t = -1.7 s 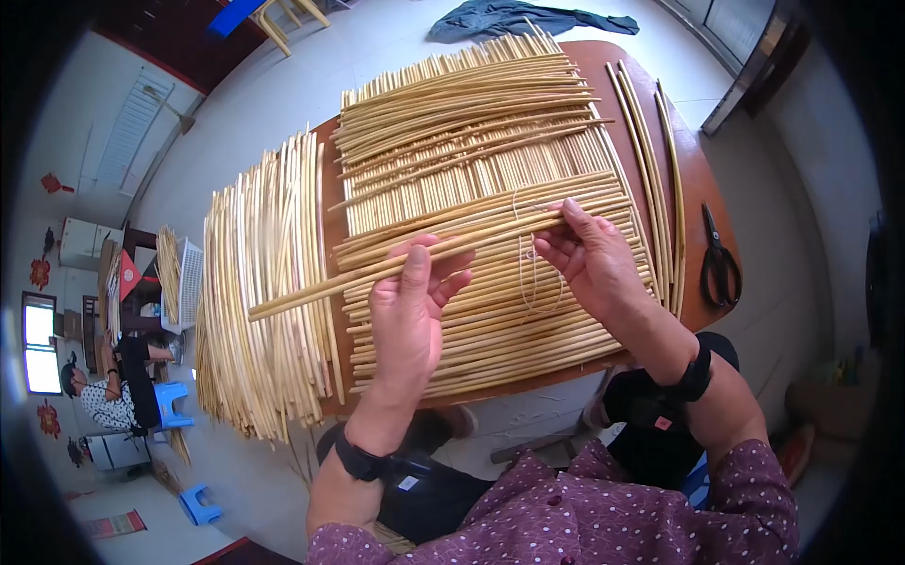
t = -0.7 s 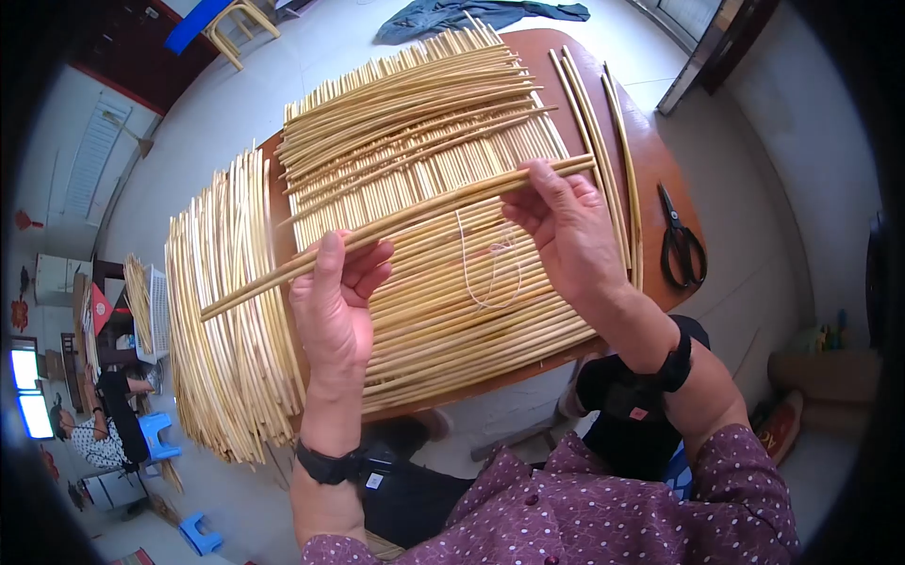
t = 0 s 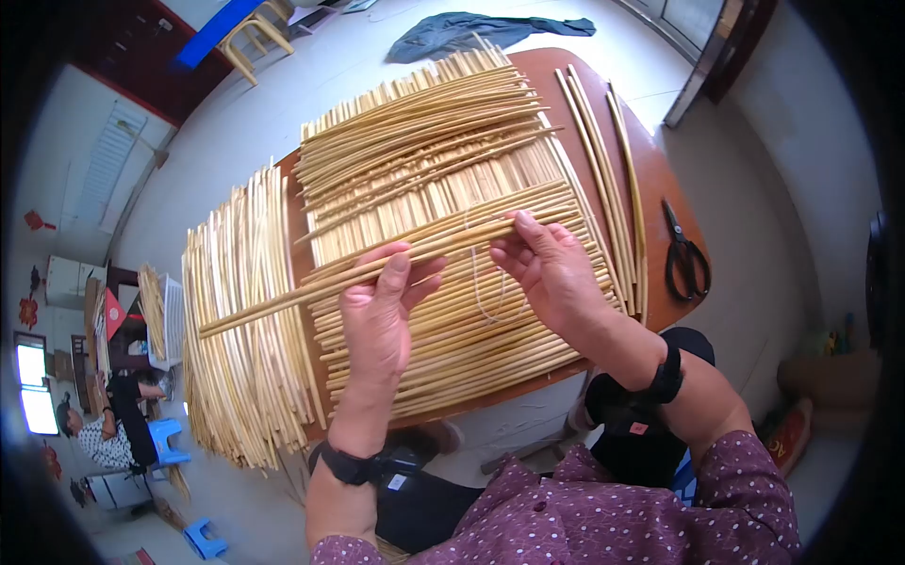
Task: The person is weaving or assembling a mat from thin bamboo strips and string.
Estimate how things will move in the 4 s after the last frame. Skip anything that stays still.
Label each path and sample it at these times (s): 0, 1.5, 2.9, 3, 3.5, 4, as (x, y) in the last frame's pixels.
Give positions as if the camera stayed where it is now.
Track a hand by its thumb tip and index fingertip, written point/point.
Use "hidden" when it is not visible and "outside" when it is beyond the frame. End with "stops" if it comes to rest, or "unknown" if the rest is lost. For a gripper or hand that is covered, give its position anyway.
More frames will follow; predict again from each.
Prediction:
small bunch of thin bamboo strips: (373, 270) (364, 264) (383, 179) (388, 176) (418, 180) (397, 171)
left hand: (398, 257)/(406, 242) (366, 253)/(389, 250) (407, 171)/(407, 155) (411, 166)/(412, 148) (445, 178)/(451, 160) (412, 163)/(419, 136)
right hand: (523, 211)/(519, 225) (505, 235)/(500, 237) (458, 341)/(450, 349) stops

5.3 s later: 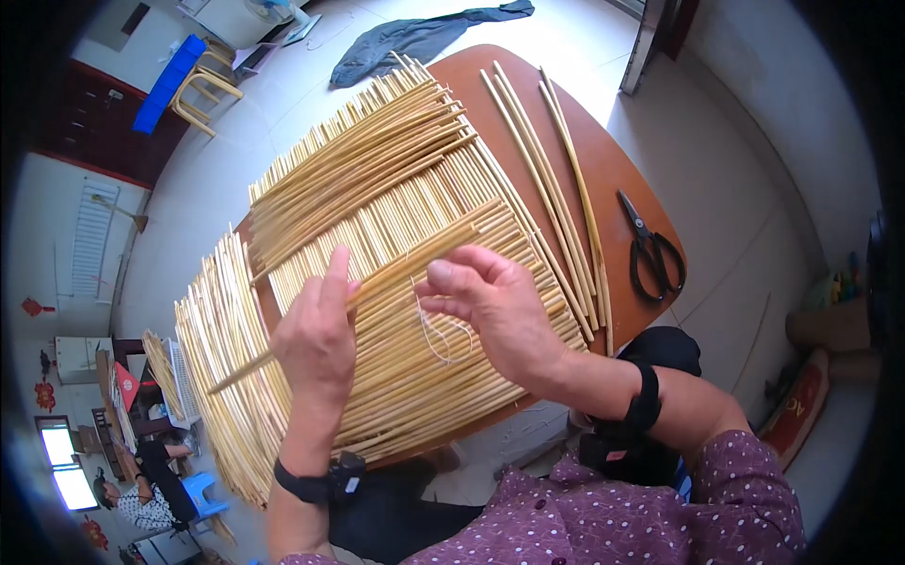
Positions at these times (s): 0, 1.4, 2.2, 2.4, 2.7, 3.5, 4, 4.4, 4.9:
small bunch of thin bamboo strips: (344, 299) (313, 344) (312, 347) (314, 340) (331, 325) (343, 307) (354, 326) (379, 322) (383, 322)
left hand: (351, 284)/(342, 243) (280, 366)/(300, 346) (269, 371)/(276, 358) (271, 366)/(272, 353) (277, 359)/(279, 346) (314, 345)/(308, 332) (368, 333)/(361, 314) (373, 336)/(370, 317) (374, 339)/(369, 320)
right hand: (436, 266)/(425, 265) (470, 235)/(464, 244) (459, 238)/(452, 243) (459, 235)/(454, 241) (471, 224)/(469, 229) (483, 214)/(480, 221) (467, 234)/(462, 242) stops

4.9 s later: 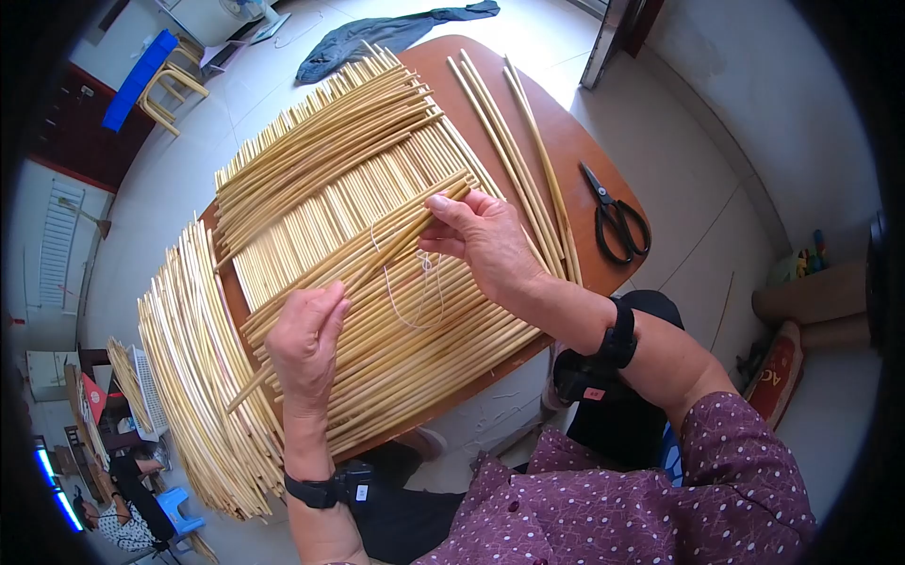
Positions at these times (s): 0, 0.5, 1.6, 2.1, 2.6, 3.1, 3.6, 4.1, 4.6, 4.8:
small bunch of thin bamboo strips: (353, 282) (355, 285) (348, 220) (355, 217) (359, 217) (342, 233) (335, 243) (341, 235) (344, 230) (345, 228)
white string: (417, 278) (417, 278) (402, 270) (405, 269) (399, 272) (419, 278) (432, 270) (424, 273) stops
left hand: (344, 303)/(339, 282) (348, 307)/(343, 288) (353, 226)/(354, 215) (357, 228)/(359, 214) (358, 227)/(361, 214) (356, 227)/(357, 222) (356, 234)/(357, 224) (358, 228)/(360, 219) (375, 219)/(371, 215) (376, 217)/(372, 215)
right hand: (435, 196)/(427, 203) (434, 194)/(427, 208) (417, 240)/(424, 231) (436, 210)/(432, 199) (434, 203)/(434, 196) (444, 204)/(437, 197) (436, 203)/(438, 202) (434, 202)/(439, 201) (440, 203)/(437, 197) (442, 202)/(437, 196)

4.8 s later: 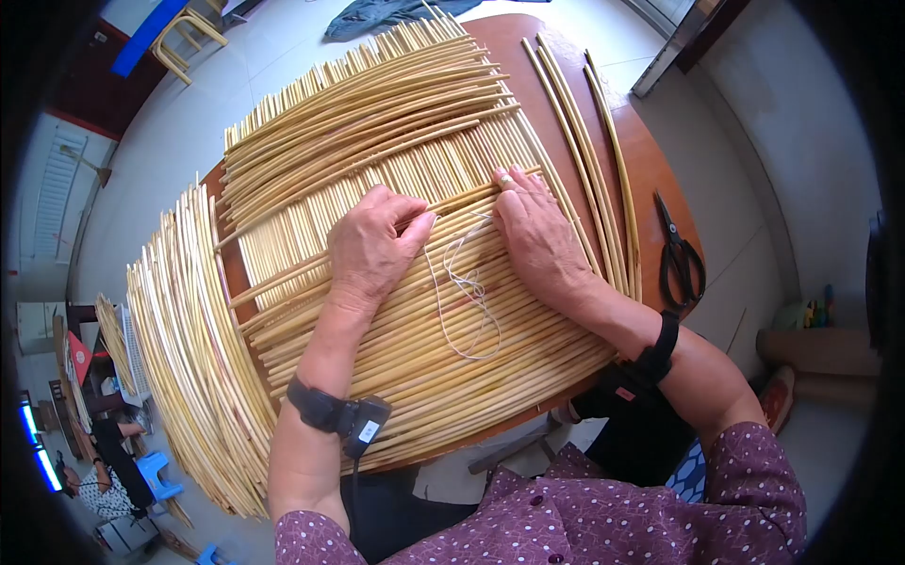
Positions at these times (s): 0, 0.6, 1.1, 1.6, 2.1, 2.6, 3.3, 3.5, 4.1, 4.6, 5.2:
small bunch of thin bamboo strips: (389, 223) (402, 220) (409, 217) (407, 215) stops
white string: (465, 290) (467, 287) (473, 282) (512, 263) (511, 264) (511, 264) (511, 265) (510, 265) (478, 286) (447, 297) (432, 316)
right hand: (512, 212)/(505, 201) (506, 212)/(505, 203) (523, 198)/(527, 189) (558, 158)/(555, 165) (557, 162)/(557, 170) (556, 164)/(556, 174) (555, 163)/(553, 174) (555, 164)/(552, 175) (465, 402)/(465, 387) (458, 370)/(448, 346) (453, 364)/(447, 340)

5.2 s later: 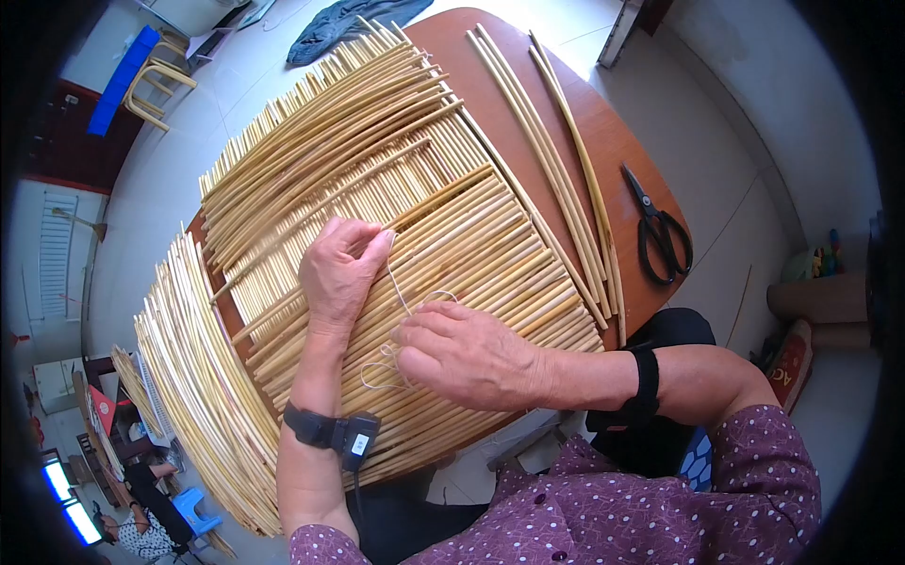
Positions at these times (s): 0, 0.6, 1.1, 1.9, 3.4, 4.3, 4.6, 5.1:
small bunch of thin bamboo strips: (362, 240) (361, 240) (363, 240) (340, 273) (349, 336) (364, 340) (363, 336) (353, 333)
white string: (396, 333) (395, 336) (398, 334) (411, 303) (407, 321) (394, 318) (391, 317) (402, 337)
left hand: (387, 235)/(377, 232) (388, 234)/(378, 232) (386, 235)/(379, 233) (360, 270)/(348, 261) (356, 339)/(339, 327) (377, 344)/(358, 332) (374, 339)/(356, 331) (363, 341)/(344, 328)
right hand: (423, 376)/(414, 355) (423, 363)/(414, 346) (431, 341)/(429, 326) (430, 288)/(435, 287) (415, 362)/(395, 333) (419, 349)/(401, 328) (412, 341)/(396, 322) (413, 353)/(382, 329)

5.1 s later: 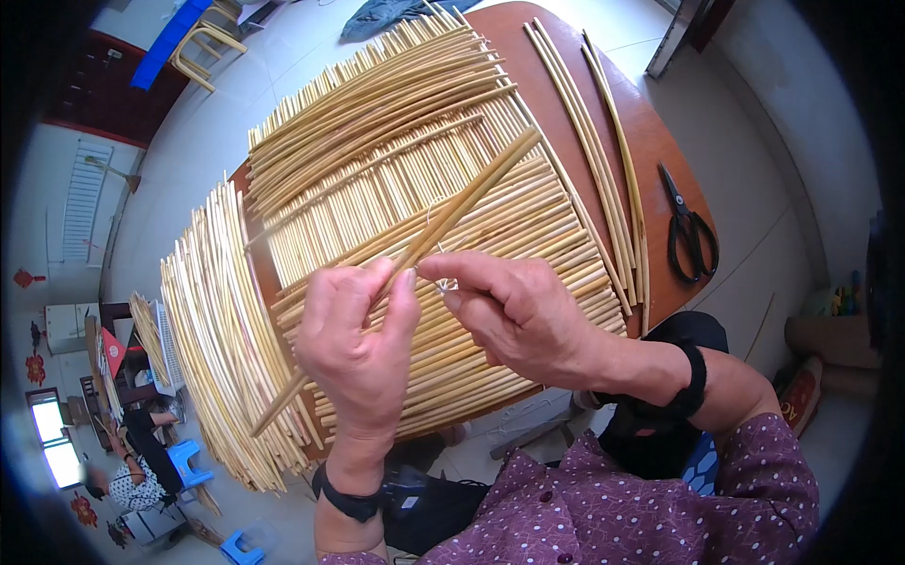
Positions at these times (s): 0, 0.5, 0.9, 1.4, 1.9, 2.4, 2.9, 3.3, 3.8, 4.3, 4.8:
small bunch of thin bamboo strips: (396, 270) (402, 271) (401, 272) (405, 277) (416, 282) (431, 285) (368, 278) (299, 241) (332, 220) (368, 201) (381, 188)
white string: (443, 280) (448, 281) (449, 282) (436, 257) (438, 260) (464, 279) (453, 294) (446, 280) (445, 245) (437, 231) (438, 209)
left hand: (404, 280)/(388, 263) (409, 281)/(391, 261) (409, 283)/(389, 263) (414, 287)/(394, 267) (426, 288)/(410, 268) (438, 290)/(433, 271) (401, 270)/(386, 257) (363, 207)/(344, 199) (409, 197)/(390, 195) (418, 193)/(407, 194) (425, 184)/(418, 176)
right hand: (452, 294)/(425, 267) (455, 289)/(436, 264) (452, 291)/(433, 268) (454, 288)/(437, 282) (452, 271)/(441, 284) (459, 239)/(467, 268) (459, 245)/(472, 247) (379, 180)/(389, 167) (379, 141)/(382, 139) outside (429, 161)/(423, 159)

